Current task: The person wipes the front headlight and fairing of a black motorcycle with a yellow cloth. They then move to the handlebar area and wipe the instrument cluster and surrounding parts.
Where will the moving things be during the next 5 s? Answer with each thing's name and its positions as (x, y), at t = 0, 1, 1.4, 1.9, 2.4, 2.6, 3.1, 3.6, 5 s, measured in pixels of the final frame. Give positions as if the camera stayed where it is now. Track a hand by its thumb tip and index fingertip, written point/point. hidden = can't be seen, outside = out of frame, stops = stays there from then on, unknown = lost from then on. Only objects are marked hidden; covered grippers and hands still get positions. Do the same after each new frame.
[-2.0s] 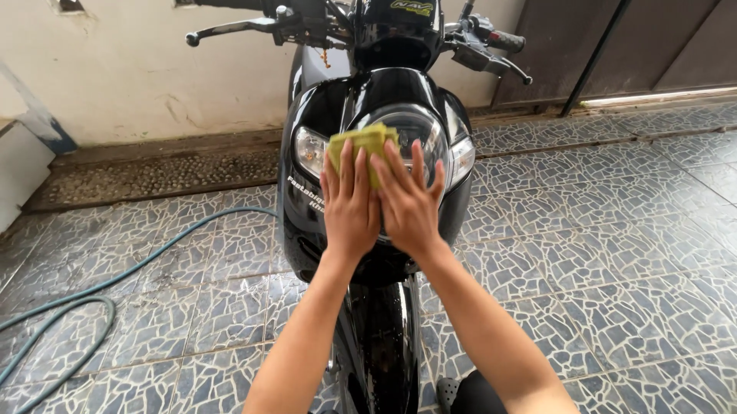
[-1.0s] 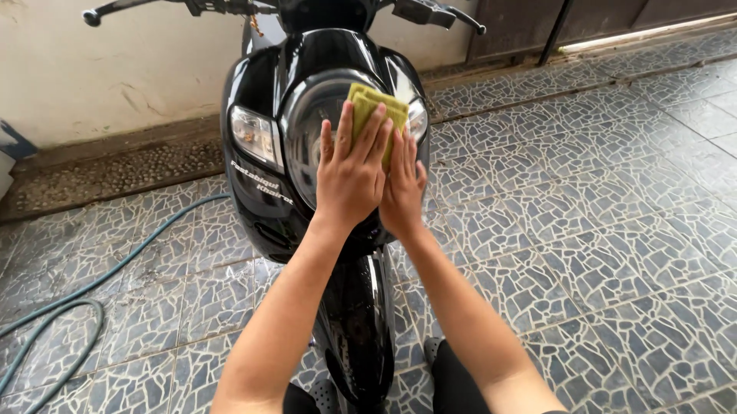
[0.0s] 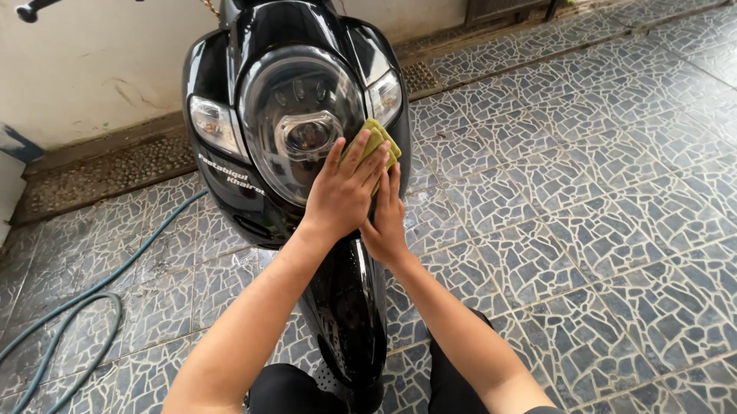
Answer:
yellow cloth: (375, 147) (397, 166) (404, 151) (392, 162) (376, 187) (355, 215) (346, 214) (345, 211) (358, 193)
left hand: (370, 180)/(390, 151) (395, 139)/(405, 103) (398, 137)/(404, 102) (376, 162)/(389, 137) (345, 190)/(370, 166) (340, 189)/(364, 172) (328, 184)/(349, 165) (327, 184)/(350, 157) (326, 182)/(347, 152)
right hand: (355, 210)/(383, 167) (379, 189)/(403, 155) (383, 170)/(411, 140) (369, 185)/(391, 151) (355, 213)/(379, 177) (328, 240)/(354, 211) (319, 239)/(350, 209) (317, 239)/(342, 209) (342, 216)/(370, 183)

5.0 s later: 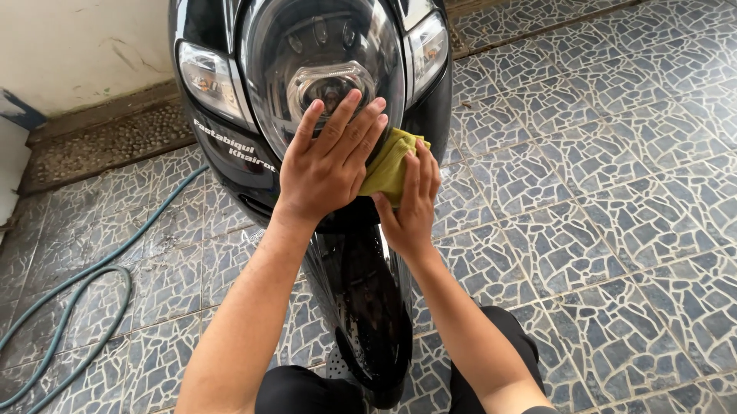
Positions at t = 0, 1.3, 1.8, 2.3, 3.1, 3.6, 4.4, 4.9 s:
yellow cloth: (393, 164) (385, 163) (378, 175) (385, 182) (377, 190) (344, 176) (318, 68) outside
left hand: (360, 150)/(388, 113) (385, 201)/(379, 169) (362, 199)/(359, 166) (365, 202)/(349, 172) (375, 221)/(369, 193) (339, 202)/(316, 174) (309, 102)/(318, 46) outside
right hand: (373, 191)/(407, 153) (386, 186)/(395, 157) (377, 194)/(387, 151) (388, 200)/(411, 159) (379, 218)/(381, 183) (345, 205)/(331, 171) (326, 112)/(320, 62) outside

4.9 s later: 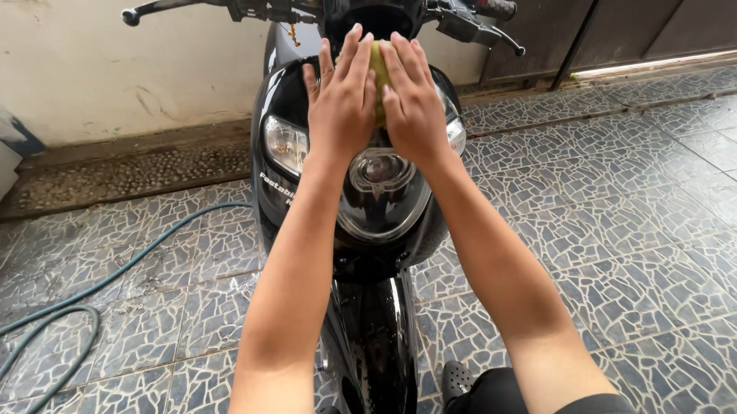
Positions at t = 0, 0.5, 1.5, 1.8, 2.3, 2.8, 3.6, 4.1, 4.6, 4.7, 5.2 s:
yellow cloth: (378, 78) (372, 62) (390, 54) outside outside (402, 3) outside outside outside outside outside
left hand: (371, 73)/(368, 36) (363, 70)/(361, 35) (379, 72)/(374, 24) outside outside (409, 22)/outside outside outside outside outside outside
right hand: (389, 83)/(386, 43) (380, 77)/(379, 38) (387, 83)/(390, 32) outside outside (412, 15)/outside outside outside outside outside outside

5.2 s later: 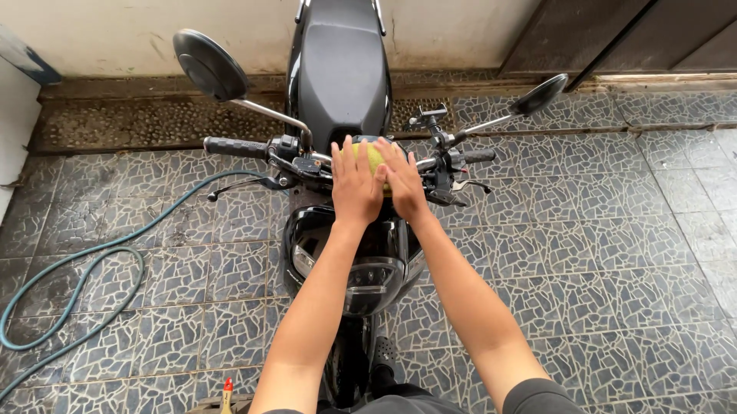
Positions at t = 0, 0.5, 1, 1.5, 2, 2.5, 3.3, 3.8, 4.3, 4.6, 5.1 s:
yellow cloth: (370, 161) (379, 149) (375, 152) (377, 152) (390, 154) (373, 169) (371, 151) (376, 146) (376, 137) (378, 141) (384, 142)
left hand: (386, 167)/(363, 142) (383, 146)/(376, 134) (381, 157)/(373, 139) (380, 153)/(375, 137) (391, 152)/(385, 136) (395, 184)/(386, 159) (362, 136)/(357, 124) (365, 138)/(357, 128) (363, 143)/(360, 133) (365, 150)/(364, 135) (362, 151)/(362, 135)
right hand: (386, 169)/(373, 144) (390, 168)/(390, 142) (389, 172)/(394, 144) (388, 173)/(396, 143) (398, 175)/(403, 139) (395, 182)/(401, 144) (361, 154)/(366, 135) (372, 160)/(381, 146) (375, 139)/(373, 126) (373, 143)/(372, 127) (378, 148)/(379, 128)

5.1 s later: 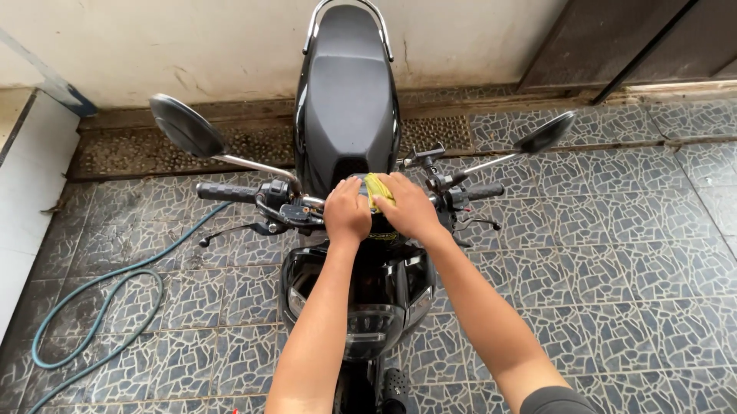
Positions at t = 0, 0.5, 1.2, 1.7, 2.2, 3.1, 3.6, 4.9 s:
yellow cloth: (380, 191) (386, 198) (396, 227) (387, 232) (380, 197) (374, 180) (362, 166) (376, 203)
left hand: (360, 198)/(360, 179) (361, 198)/(366, 179) (373, 206)/(382, 198) (363, 206)/(369, 194) (357, 202)/(362, 192) (362, 189)/(357, 187) (362, 185)/(356, 174) (360, 196)/(361, 179)
right hand: (373, 199)/(375, 176) (380, 208)/(390, 183) (382, 236)/(412, 218) (364, 243)/(394, 223) (374, 206)/(391, 184) (366, 184)/(370, 167) (358, 167)/(357, 161) (361, 218)/(376, 189)

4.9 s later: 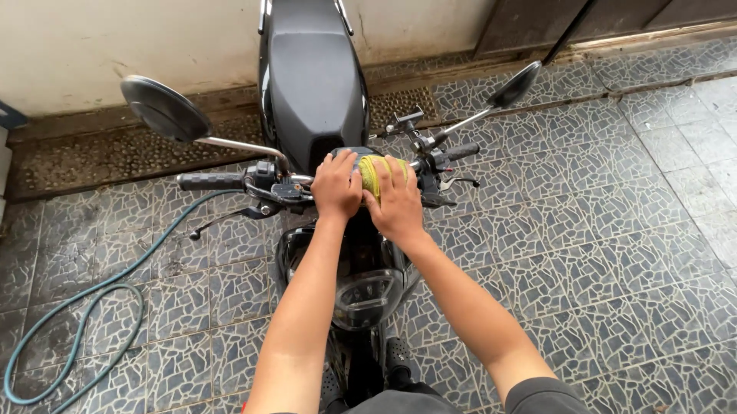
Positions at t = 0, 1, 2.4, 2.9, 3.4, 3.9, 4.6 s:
yellow cloth: (378, 175) (373, 169) (376, 171) (375, 165) (364, 145) (354, 151) (362, 173)
left hand: (357, 171)/(355, 153) (351, 172)/(354, 156) (353, 170)/(353, 151) (361, 153)/(354, 132) (366, 149)/(354, 137) (354, 158)/(342, 141) (372, 196)/(353, 171)
right hand: (365, 192)/(376, 160) (362, 176)/(371, 156) (364, 187)/(367, 159) (391, 163)/(374, 153) (374, 150)/(365, 137) (361, 158)/(354, 142) (373, 190)/(362, 164)

